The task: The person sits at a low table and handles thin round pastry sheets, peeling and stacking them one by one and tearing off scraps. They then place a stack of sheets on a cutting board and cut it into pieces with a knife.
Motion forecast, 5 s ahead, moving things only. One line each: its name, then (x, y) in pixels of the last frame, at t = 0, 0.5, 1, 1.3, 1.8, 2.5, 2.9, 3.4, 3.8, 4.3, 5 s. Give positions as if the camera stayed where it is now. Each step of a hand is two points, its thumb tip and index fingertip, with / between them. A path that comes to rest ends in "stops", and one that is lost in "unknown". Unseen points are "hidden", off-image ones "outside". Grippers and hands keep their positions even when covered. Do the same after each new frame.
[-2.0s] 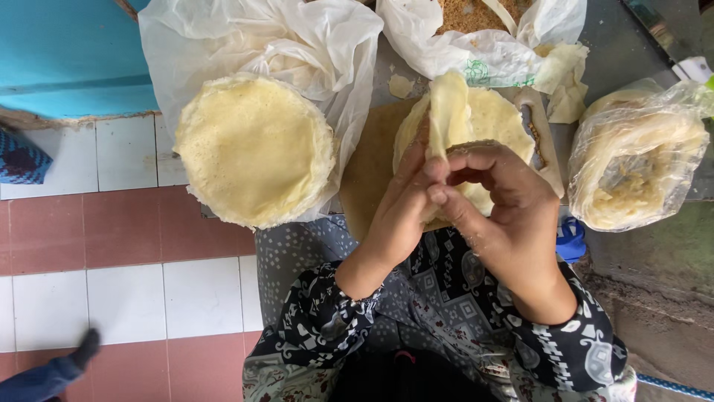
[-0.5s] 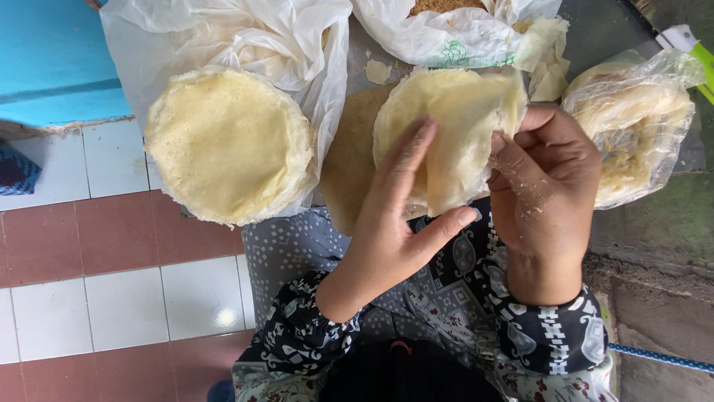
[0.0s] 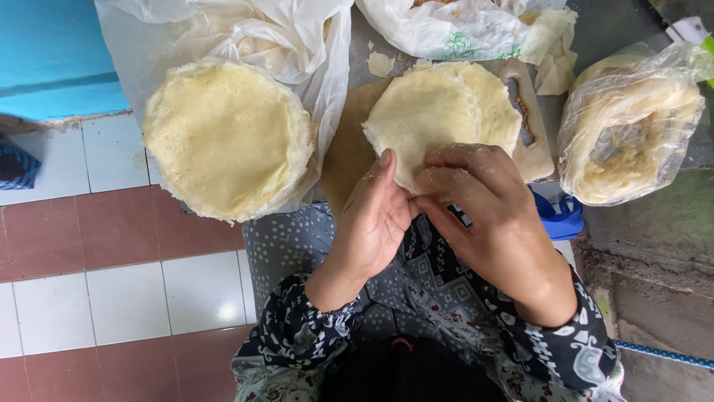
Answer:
thin round pastry sheet: (424, 125) (426, 144) (415, 137) (407, 133) (396, 138) (405, 131) (417, 117) (400, 147) (372, 148) (360, 142) (298, 106)
thin round pastry sheet: hidden hidden hidden hidden hidden hidden hidden hidden (452, 145) (553, 139) (407, 127)
left hand: (382, 157)/(424, 146) (422, 183)/(403, 155) (423, 176)/(411, 151) (405, 166)/(404, 149) (394, 161)/(392, 144) (418, 186)/(404, 141) (376, 155)/(392, 147) (376, 164)/(386, 151) (313, 165)/(329, 156) (260, 172)/(271, 135) (255, 108)/(253, 91)
right hand: (427, 206)/(429, 180) (473, 159)/(466, 152) (469, 149)/(456, 144) (448, 162)/(439, 143) (426, 193)/(434, 171) (439, 180)/(436, 168) (480, 148)/(474, 141) (446, 158)/(440, 156) (512, 130)/(489, 112) (651, 127)/(643, 107) (364, 12)/(346, 1)

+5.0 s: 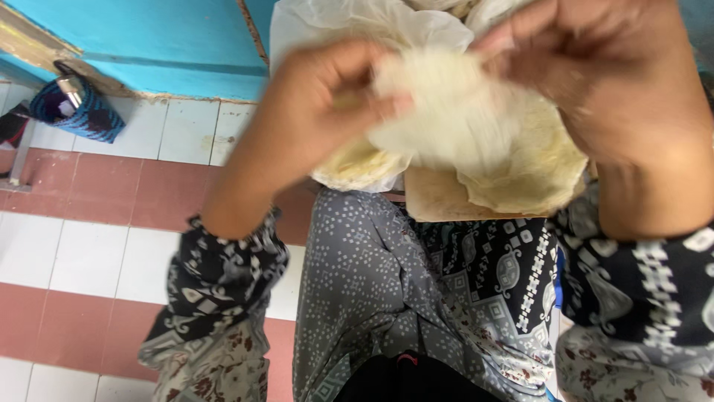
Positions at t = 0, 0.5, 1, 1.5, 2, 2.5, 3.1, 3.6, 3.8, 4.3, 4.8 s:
thin round pastry sheet: (441, 109) (348, 106) (350, 110) (354, 117) (350, 127) stops
thin round pastry sheet: (530, 156) (530, 156) (530, 156) (514, 138) (516, 155) (507, 166) (486, 167) (489, 171) (488, 177) (480, 172) (485, 176)
left hand: (406, 105)/(406, 94) (328, 161)/(344, 143) (345, 183)/(352, 163) (387, 129)/(387, 84) (472, 181)/(474, 159) (475, 189)/(477, 178) (446, 190)/(449, 183) (430, 191)/(442, 189) (421, 189)/(430, 185) (456, 199)/(447, 180) (448, 198)/(446, 190)
right hand: (507, 56)/(499, 46) (396, 143)/(382, 137) (419, 144)/(398, 136) (490, 189)/(492, 173) (524, 157)/(527, 146) (495, 198)/(501, 171) (473, 202)/(475, 183) (503, 181)/(509, 175) (507, 184)/(519, 174) (480, 204)/(465, 187) (494, 196)/(483, 170)

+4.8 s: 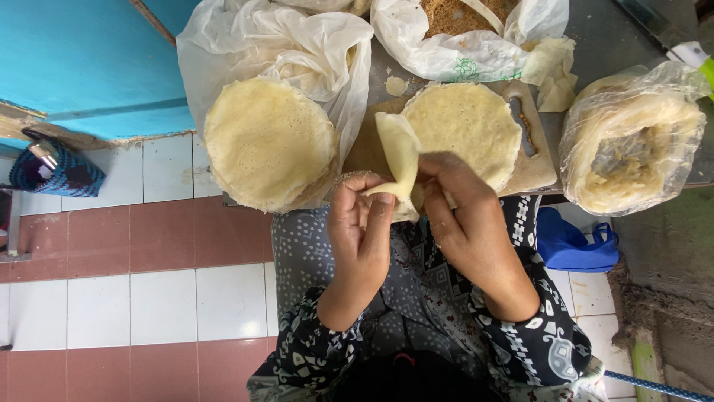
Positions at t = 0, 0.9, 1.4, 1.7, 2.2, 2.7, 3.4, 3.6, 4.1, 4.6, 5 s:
thin round pastry sheet: (399, 165) (405, 205) (431, 218) (416, 230) (359, 233) (253, 227) (205, 23) (244, 114) (255, 128) (270, 132) (264, 130)
thin round pastry sheet: hidden hidden hidden hidden (441, 237) (440, 132) (324, 112) (324, 112) (324, 112) (433, 127) (433, 152)
left hand: (387, 192)/(386, 184) (362, 210)/(372, 198) (397, 212)/(427, 201) (411, 231)/(407, 217) (297, 231)/(317, 211) (212, 201)/(229, 178) (147, 71)/(143, 61) (241, 167)/(250, 152) (255, 211)/(249, 179) (310, 197)/(295, 133) (389, 196)/(398, 169)
right hand: (428, 181)/(410, 157) (439, 206)/(442, 198) (473, 204)/(475, 184) (465, 216)/(428, 200) (480, 233)/(460, 209) (455, 142)/(466, 111) unknown

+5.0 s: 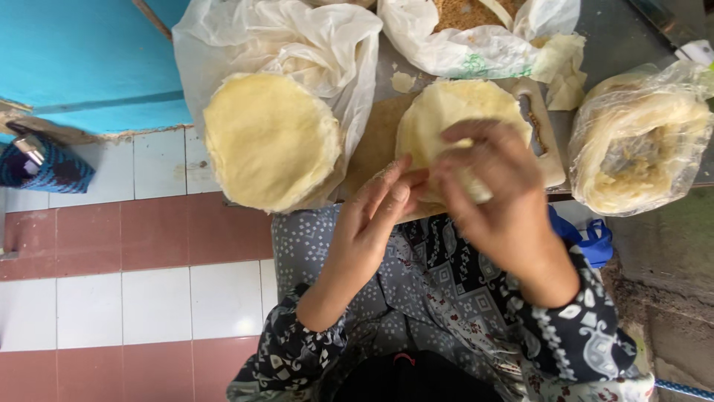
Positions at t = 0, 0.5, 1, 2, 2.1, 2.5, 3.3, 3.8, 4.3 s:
thin round pastry sheet: (452, 151) (418, 170) (409, 260) (284, 172) (314, 173) (172, 1) (259, 115) (268, 137) (268, 137)
left hand: (396, 194)/(405, 167) (393, 201)/(410, 193) (414, 253)/(421, 227) (259, 157)/(276, 154) (238, 131)/(258, 133) (200, 79)/(192, 70) (246, 141)/(245, 122) (259, 154)/(241, 123) (377, 160)/(376, 151)
right hand: (442, 173)/(446, 163) (418, 212)/(437, 173) (436, 233)/(418, 198) (323, 139)/(320, 139) (315, 130)/(307, 126) (276, 59)/(262, 53) (317, 171)/(306, 156) (436, 175)/(438, 150) (440, 208)/(439, 188)

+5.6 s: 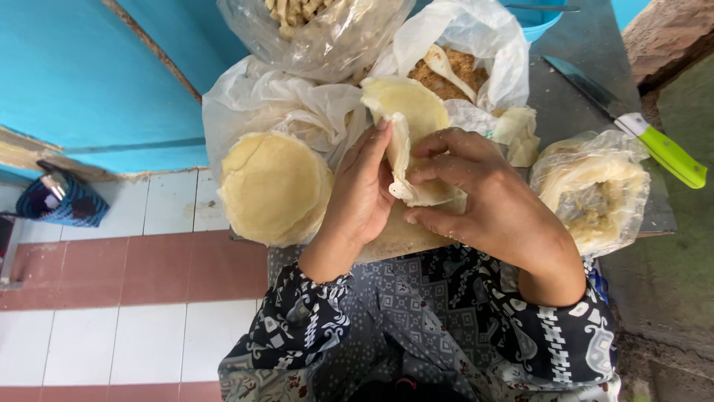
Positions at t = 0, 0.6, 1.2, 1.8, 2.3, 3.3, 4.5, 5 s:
stack of round pastry sheets: (411, 140) (416, 167) (430, 146) (460, 164) (454, 180) stops
thin pastry sheet with small holes: hidden hidden (369, 156) (388, 180) (393, 184) (397, 185) (383, 202) (318, 205)
folded thin pastry sheets: hidden hidden hidden hidden hidden hidden (416, 200) (498, 171)
left hand: (381, 127)/(400, 121) (394, 183)/(413, 169) (340, 175)/(350, 157) (357, 198)/(365, 177) (362, 203)/(367, 170) (372, 198)/(379, 185) (349, 196)/(360, 193) (260, 213)/(269, 180)
right hand: (416, 208)/(420, 177) (447, 166)/(445, 161) (471, 144)/(474, 135) (435, 198)/(439, 179) (414, 211)/(410, 207) (448, 182)/(444, 177) (432, 177)/(421, 173) (541, 148)/(536, 142)

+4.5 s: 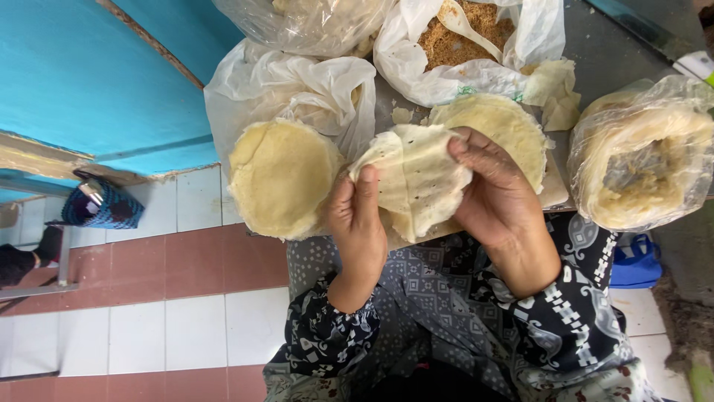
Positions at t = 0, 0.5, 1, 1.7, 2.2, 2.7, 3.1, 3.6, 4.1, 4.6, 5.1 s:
thin pastry sheet with small holes: (404, 179) (333, 186) (292, 213) (292, 166) (291, 169) (284, 170) (287, 167) (288, 169) (286, 176) (279, 177) (279, 177)
folded thin pastry sheets: (441, 173) (537, 130) (463, 156) (463, 156) (463, 156) (463, 156) (463, 156) (463, 156) (458, 160) (474, 183) (413, 189)
left hand: (367, 175)/(378, 170) (272, 200)/(279, 165) (266, 204)/(271, 189) (241, 142)/(242, 150) (241, 150)/(239, 153) (260, 148)/(266, 131) (258, 152)/(263, 137) (264, 166)/(263, 150) (322, 207)/(306, 163) (451, 190)/(460, 153) (397, 222)/(391, 156)
right hand: (458, 145)/(445, 141) (592, 96)/(585, 89) (349, 225)/(344, 165) (299, 134)/(294, 127) (307, 135)/(310, 131) (293, 205)/(293, 197) (302, 212)/(301, 211) (314, 228)/(312, 229) (483, 176)/(486, 163) (494, 145)/(487, 135) (414, 156)/(407, 144)

